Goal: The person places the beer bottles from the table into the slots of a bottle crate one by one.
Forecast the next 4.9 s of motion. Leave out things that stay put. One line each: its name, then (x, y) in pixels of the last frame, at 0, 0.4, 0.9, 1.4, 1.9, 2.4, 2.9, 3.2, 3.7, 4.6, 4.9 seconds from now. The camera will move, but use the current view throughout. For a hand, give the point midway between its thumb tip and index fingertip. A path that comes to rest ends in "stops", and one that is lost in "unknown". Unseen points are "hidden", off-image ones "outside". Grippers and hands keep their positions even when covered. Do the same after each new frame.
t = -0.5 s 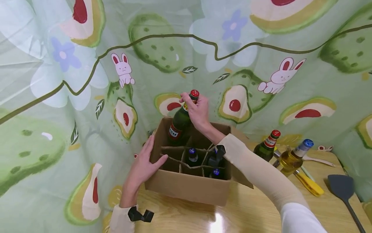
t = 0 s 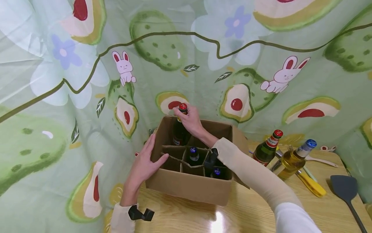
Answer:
green beer bottle with red cap: (181, 127) (180, 133) stops
right hand: (176, 111) (176, 122) (174, 123) (174, 126) (175, 127) (177, 127) (190, 116) (216, 111) (288, 112) (295, 149) (295, 149)

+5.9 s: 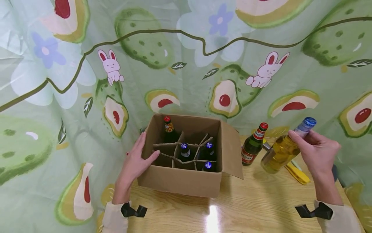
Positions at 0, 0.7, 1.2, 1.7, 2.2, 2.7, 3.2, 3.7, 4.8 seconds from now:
clear bottle of golden beer with blue cap: (283, 150) (266, 122) (192, 126) (159, 137) (151, 143) (151, 150) (152, 154) (152, 154) (160, 157)
right hand: (290, 132) (274, 95) (189, 100) (152, 118) (145, 131) (149, 149) (152, 156) (153, 156) (175, 131)

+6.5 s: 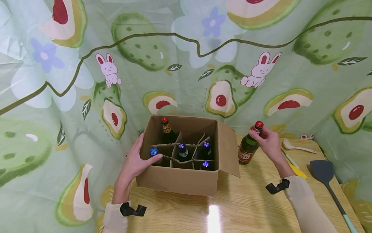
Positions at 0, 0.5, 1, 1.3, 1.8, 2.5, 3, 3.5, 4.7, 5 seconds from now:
green beer bottle with red cap: (249, 144) (249, 145) (249, 145) (249, 144) (250, 145) (256, 142) (274, 114) (252, 89) (188, 120) (188, 126)
right hand: (249, 131) (248, 134) (247, 136) (246, 138) (247, 140) (253, 138) (269, 110) (251, 84) (185, 117) (184, 122)

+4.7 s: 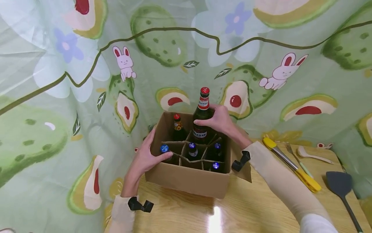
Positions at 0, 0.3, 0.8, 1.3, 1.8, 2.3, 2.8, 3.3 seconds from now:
green beer bottle with red cap: (202, 119) (201, 125) (200, 128) (203, 130) (202, 131) (202, 132) (203, 134) (200, 133)
right hand: (198, 116) (197, 121) (197, 126) (200, 129) stops

